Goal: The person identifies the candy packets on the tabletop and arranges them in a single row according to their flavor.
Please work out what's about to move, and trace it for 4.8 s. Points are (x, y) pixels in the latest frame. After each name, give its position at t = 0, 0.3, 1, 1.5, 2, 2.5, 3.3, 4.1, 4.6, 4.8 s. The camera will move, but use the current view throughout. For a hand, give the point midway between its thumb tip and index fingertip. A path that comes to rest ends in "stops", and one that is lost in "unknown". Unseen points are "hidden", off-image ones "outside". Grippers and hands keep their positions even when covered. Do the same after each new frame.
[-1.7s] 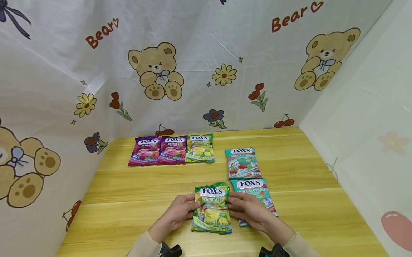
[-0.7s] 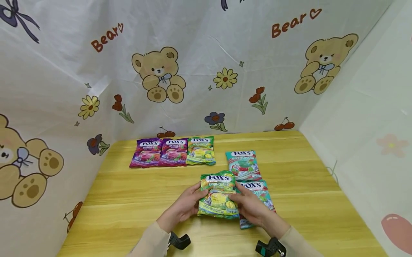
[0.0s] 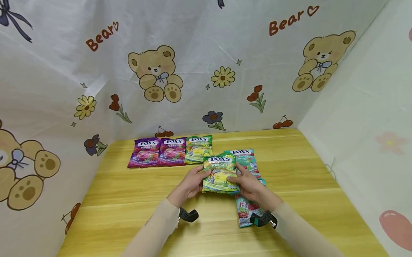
green Fox's candy packet: (220, 173) (224, 165) (226, 152) (223, 149) stops
teal Fox's mint candy packet: (247, 159) (247, 159) (247, 159) (247, 159) (247, 159) (247, 159) (247, 159) (247, 159) (261, 159) (263, 159)
left hand: (212, 166) (212, 159) (213, 149) (212, 146) (214, 147) (214, 146) (213, 145) (214, 150) (224, 161) (231, 165)
right hand: (236, 170) (238, 162) (239, 149) (235, 147) (237, 147) (237, 145) (238, 144) (243, 145) (261, 155) (268, 158)

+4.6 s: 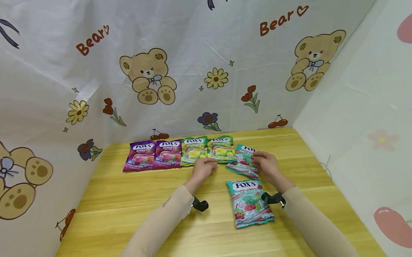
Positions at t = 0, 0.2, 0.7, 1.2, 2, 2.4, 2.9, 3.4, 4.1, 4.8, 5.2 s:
teal Fox's mint candy packet: (246, 161) (247, 161) (248, 162) (248, 161) (250, 163) (254, 164) (255, 159) (254, 150) (249, 145) (248, 148) (247, 149)
left hand: (220, 162) (226, 166) (230, 167) (233, 166) (239, 167) (242, 166) (243, 162) (244, 153) (240, 150) stops
right hand: (257, 155) (263, 158) (267, 162) (265, 161) (263, 162) (268, 162) (268, 157) (267, 150) (264, 144) (262, 146) (262, 147)

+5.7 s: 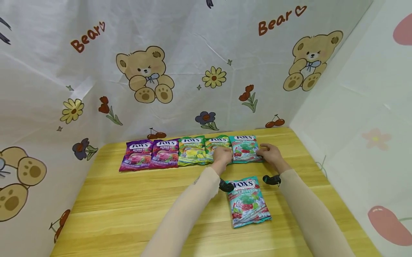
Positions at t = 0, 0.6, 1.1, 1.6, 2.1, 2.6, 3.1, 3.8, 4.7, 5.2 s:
teal Fox's mint candy packet: (247, 202) (247, 202) (247, 202) (247, 202) (247, 202) (249, 198) (247, 194) (253, 178) (268, 156) (272, 147)
left hand: (234, 152) (233, 161) (224, 171) (221, 185) (231, 197) (238, 194) (235, 189) (241, 175) (257, 160) (263, 155)
right hand: (262, 148) (269, 156) (268, 170) (266, 184) (264, 190) (260, 188) (258, 187) (264, 178) (278, 157) (284, 149)

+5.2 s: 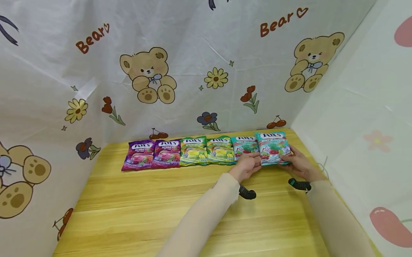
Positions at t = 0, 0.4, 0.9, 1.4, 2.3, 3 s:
left hand: (264, 156) (267, 159) (268, 158) (267, 157) (261, 166) unknown
right hand: (286, 150) (286, 151) (286, 149) (287, 148) (295, 154) unknown

